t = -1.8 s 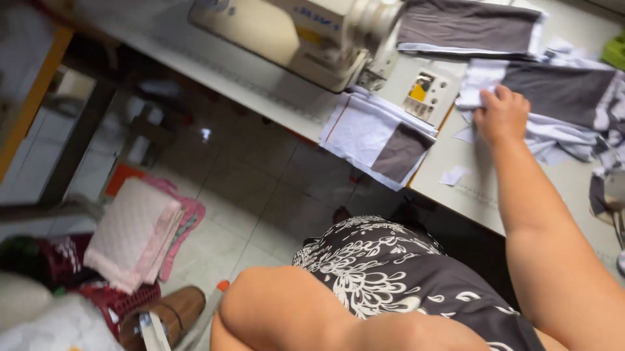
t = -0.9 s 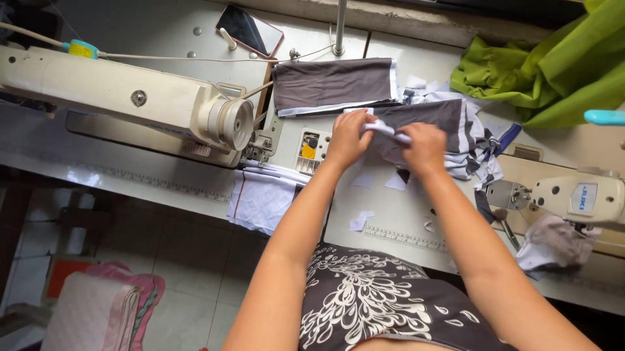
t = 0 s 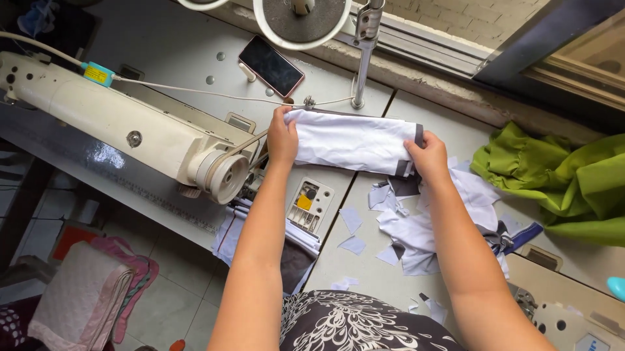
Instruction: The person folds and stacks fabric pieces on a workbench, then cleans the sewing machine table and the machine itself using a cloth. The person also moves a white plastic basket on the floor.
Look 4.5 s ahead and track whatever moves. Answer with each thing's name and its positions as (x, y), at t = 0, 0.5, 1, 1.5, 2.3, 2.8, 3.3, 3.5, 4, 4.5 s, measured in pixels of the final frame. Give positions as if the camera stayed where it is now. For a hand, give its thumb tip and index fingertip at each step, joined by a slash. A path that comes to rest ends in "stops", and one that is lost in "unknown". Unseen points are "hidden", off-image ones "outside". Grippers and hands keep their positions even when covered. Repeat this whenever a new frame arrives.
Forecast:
gray and white fabric panels: (353, 142) (350, 143) (356, 152) (371, 214) (120, 237) (37, 172) (48, 73) (61, 73) (52, 67) (6, 58)
dark gray white-trimmed fabric stack: (342, 113) (342, 113) (360, 128) (355, 190) (72, 220) outside (16, 39) (29, 90) (19, 86) hidden
left hand: (293, 124)/(289, 109) (336, 150)/(332, 125) (326, 133)/(335, 122) (274, 220)/(279, 209) outside outside outside outside outside outside
right hand: (407, 142)/(413, 138) (384, 142)/(395, 125) (387, 154)/(391, 139) (410, 230)/(408, 205) (84, 241)/(87, 221) outside outside/(11, 49) (9, 60)/(33, 46) (29, 68)/(46, 50) (85, 179)/(96, 173)

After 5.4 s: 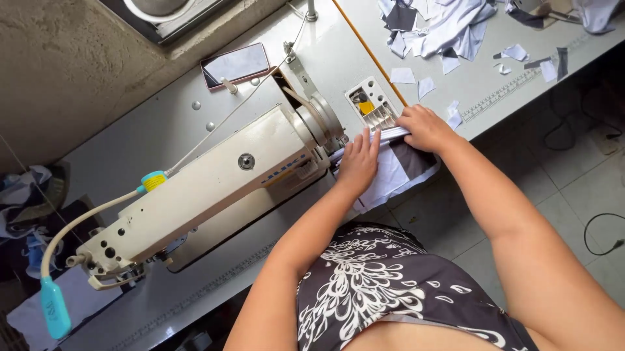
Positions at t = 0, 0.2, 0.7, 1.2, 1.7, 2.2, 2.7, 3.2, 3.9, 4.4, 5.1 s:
white fabric stack with dark square: (393, 168) (392, 164) (354, 208) outside outside outside outside outside hidden hidden hidden
stained white cleaning cloth: (596, 15) (596, 15) (596, 15) (596, 15) (596, 15) (596, 15) (596, 15) (596, 15) (596, 15) outside (534, 48)
pile of small fabric scraps: (430, 29) (430, 29) (430, 29) (430, 29) (430, 29) (430, 29) (430, 29) (430, 29) (430, 29) (421, 29) (449, 7)
left hand: (372, 154)/(376, 133) (368, 149)/(370, 140) (320, 233)/(326, 219) outside (88, 345)/outside (103, 332)/(71, 336) (133, 317)/(95, 328) (380, 212)/(389, 193) (465, 110)/(426, 72) (458, 59)/(438, 47) (607, 18)/(603, 15)
right hand: (408, 136)/(398, 128) (414, 142)/(406, 130) (382, 198)/(363, 191) (182, 312)/(176, 301) (106, 315)/(130, 295) (109, 311)/(129, 294) (303, 263)/(299, 259) (453, 178)/(449, 174) (528, 59)/(557, 34) outside outside

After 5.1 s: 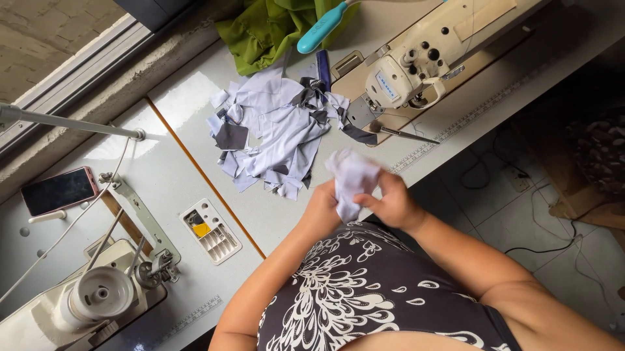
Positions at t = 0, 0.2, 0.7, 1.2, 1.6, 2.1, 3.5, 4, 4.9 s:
stained white cleaning cloth: (353, 180) (456, 105) (434, 63) (479, 34) (434, 45) (430, 50) (391, 178) (337, 182) (337, 182)
thin dark-handled brush: (402, 134) (402, 134) (402, 134) (402, 134) (402, 134) (402, 134) (402, 134) (395, 146) (452, 114)
left hand: (364, 206)/(364, 199) (367, 213)/(374, 194) (293, 194)/(299, 180) (274, 194)/(278, 182) (269, 198)/(273, 186) (268, 200)/(273, 189) (272, 210)/(277, 195) (308, 226)/(312, 205) (361, 146)/(349, 127)
right hand: (365, 183)/(357, 169) (468, 97)/(465, 79) (456, 67)/(423, 65) (487, 25)/(454, 17) (458, 66)/(422, 53) (445, 57)/(422, 57) (391, 175)/(374, 171) (400, 156)/(406, 150) (462, 127)/(454, 112)

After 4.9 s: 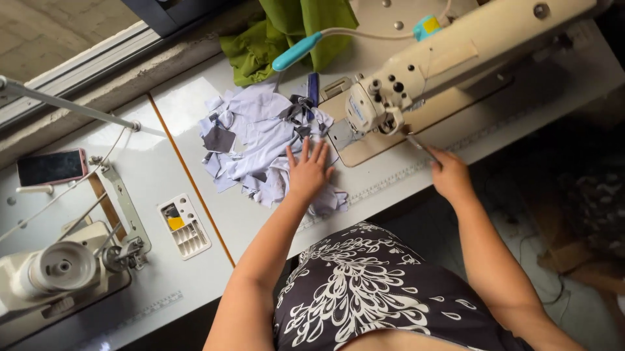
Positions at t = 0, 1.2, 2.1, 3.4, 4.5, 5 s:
plain white fabric piece: (261, 127) hidden (256, 141) (140, 266) (206, 251) (155, 314)
left hand: (336, 166)/(328, 147) (311, 35)/(307, 22) (288, 203)/(275, 181) (131, 295)/(129, 287) (213, 287)/(211, 283) (120, 313)/(115, 312)
right hand: (430, 161)/(424, 145) (423, 129)/(422, 114) (269, 146)/(270, 132) (228, 229)/(204, 233) (264, 234)/(253, 233) (208, 257)/(201, 254)

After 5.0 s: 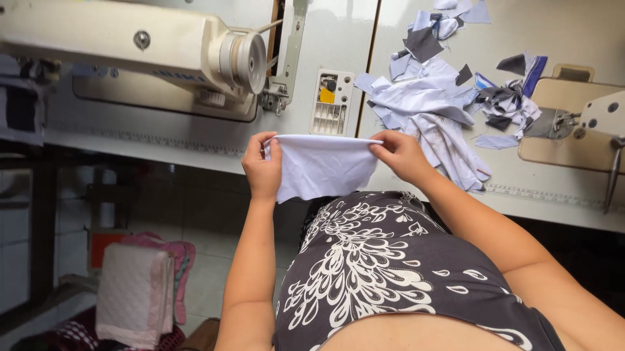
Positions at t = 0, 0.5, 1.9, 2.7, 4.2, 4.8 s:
plain white fabric piece: (322, 164) (303, 144) (294, 142) (294, 142) (294, 142) hidden
white fabric piece with gray patch: (415, 95) (415, 91) (407, 96) (395, 98) (285, 163) (301, 146)
left hand: (273, 141)/(274, 137) (300, 158)/(304, 134) (397, 117)/(415, 124) (343, 101)/(351, 80) (233, 138)/(235, 134) (296, 149)/(301, 133)
right hand: (373, 147)/(369, 140) (383, 99)/(378, 91) (506, 67)/(483, 62) (470, 88)/(480, 67) (340, 158)/(341, 151) (437, 143)/(446, 137)

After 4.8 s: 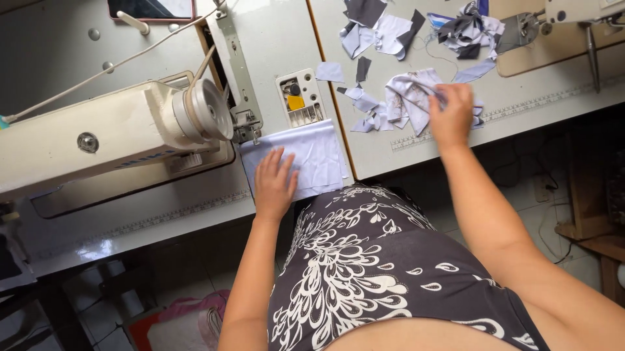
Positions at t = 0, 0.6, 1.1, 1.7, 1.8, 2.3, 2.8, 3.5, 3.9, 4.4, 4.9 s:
stained white cleaning cloth: (425, 99) (535, 90) (515, 88) (529, 66) stops
pile of small fabric scraps: (415, 39) (415, 39) (415, 39) (378, 29) (379, 27) (383, 38) (400, 52) (391, 66) (391, 62) (390, 55) (380, 66)
left hand: (295, 171)/(291, 154) (331, 154)/(325, 126) (384, 143)/(381, 111) (395, 108)/(355, 66) (391, 97)/(347, 53) (396, 35)/outside (413, 45)/outside (403, 103)/(375, 49) (406, 91)/(363, 43) (404, 42)/(368, 18) (377, 36)/(343, 19)
right hand: (425, 100)/(432, 91) outside/(623, 46) (526, 59)/(535, 41) outside outside outside (436, 79)/(475, 24) (407, 82)/(382, 12) (422, 107)/(421, 32) (382, 70)/(374, 24) (377, 54)/(377, 48)

